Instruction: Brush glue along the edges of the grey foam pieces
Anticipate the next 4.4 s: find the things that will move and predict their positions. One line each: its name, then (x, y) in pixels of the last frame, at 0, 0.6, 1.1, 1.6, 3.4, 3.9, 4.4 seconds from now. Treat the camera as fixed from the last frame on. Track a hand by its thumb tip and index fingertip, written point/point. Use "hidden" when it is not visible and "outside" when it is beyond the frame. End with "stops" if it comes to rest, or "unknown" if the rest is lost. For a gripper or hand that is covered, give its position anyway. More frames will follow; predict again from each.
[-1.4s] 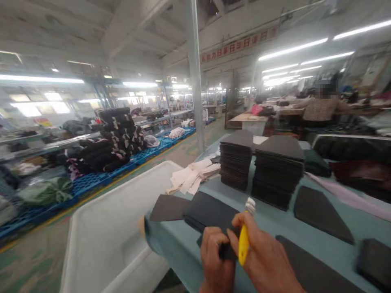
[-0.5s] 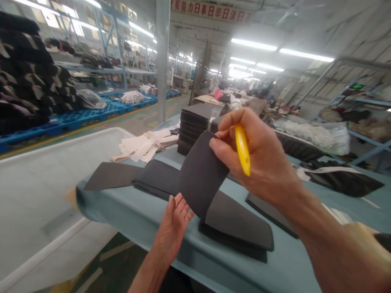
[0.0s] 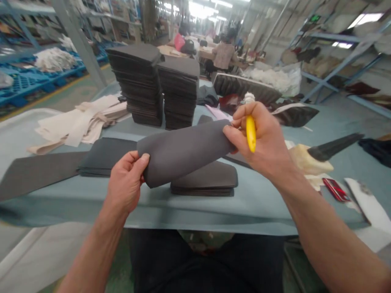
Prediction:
yellow-handled glue brush: (250, 125) (263, 168) (258, 169) (254, 171) (252, 171) (264, 173) (291, 169)
dark fabric piece: (185, 151) (214, 170) (214, 171) (211, 170) (196, 171) stops
left hand: (155, 155)/(145, 157) (190, 161)/(179, 166) (189, 163)/(179, 167) (186, 162)/(178, 166) unknown
right hand: (223, 131)/(232, 121) (244, 169)/(254, 165) (240, 169)/(249, 166) (235, 171)/(246, 169) (235, 170)/(243, 169) (247, 172)/(254, 173) (279, 161)/(275, 163)

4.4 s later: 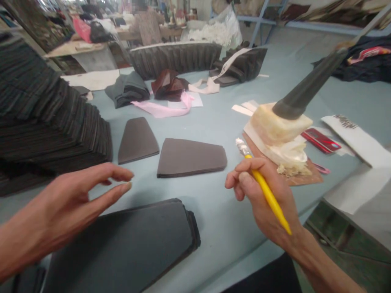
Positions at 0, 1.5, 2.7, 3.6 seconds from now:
yellow-handled glue brush: (261, 183) (183, 154) (258, 122) (177, 119)
right hand: (237, 173)/(235, 176) (162, 152)/(176, 163) (234, 125)/(246, 140) (161, 113)/(175, 127)

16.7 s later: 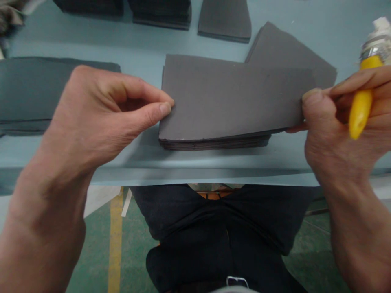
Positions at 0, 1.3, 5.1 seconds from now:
yellow-handled glue brush: (368, 81) (365, 85) (343, 82)
left hand: (175, 105)/(166, 102) (171, 113)/(172, 109) unknown
right hand: (305, 101)/(324, 100) (307, 99)/(324, 100) (287, 103)/(309, 100)

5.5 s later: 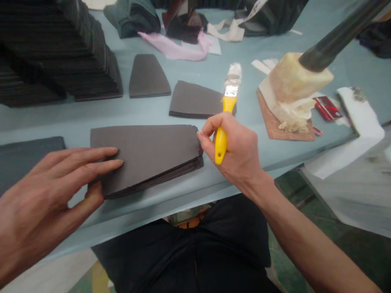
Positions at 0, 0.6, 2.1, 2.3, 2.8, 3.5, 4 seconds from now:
yellow-handled glue brush: (227, 116) (169, 132) (170, 136) (172, 136) (165, 132) (175, 134) (109, 156)
dark fabric piece: (24, 156) (24, 156) (24, 156) (24, 156) (24, 156) outside outside
right hand: (204, 137)/(204, 138) (154, 153)/(153, 144) (159, 154)/(156, 149) (159, 155)/(157, 148) (154, 155)/(153, 146) (153, 157)/(158, 150) (85, 179)/(87, 175)

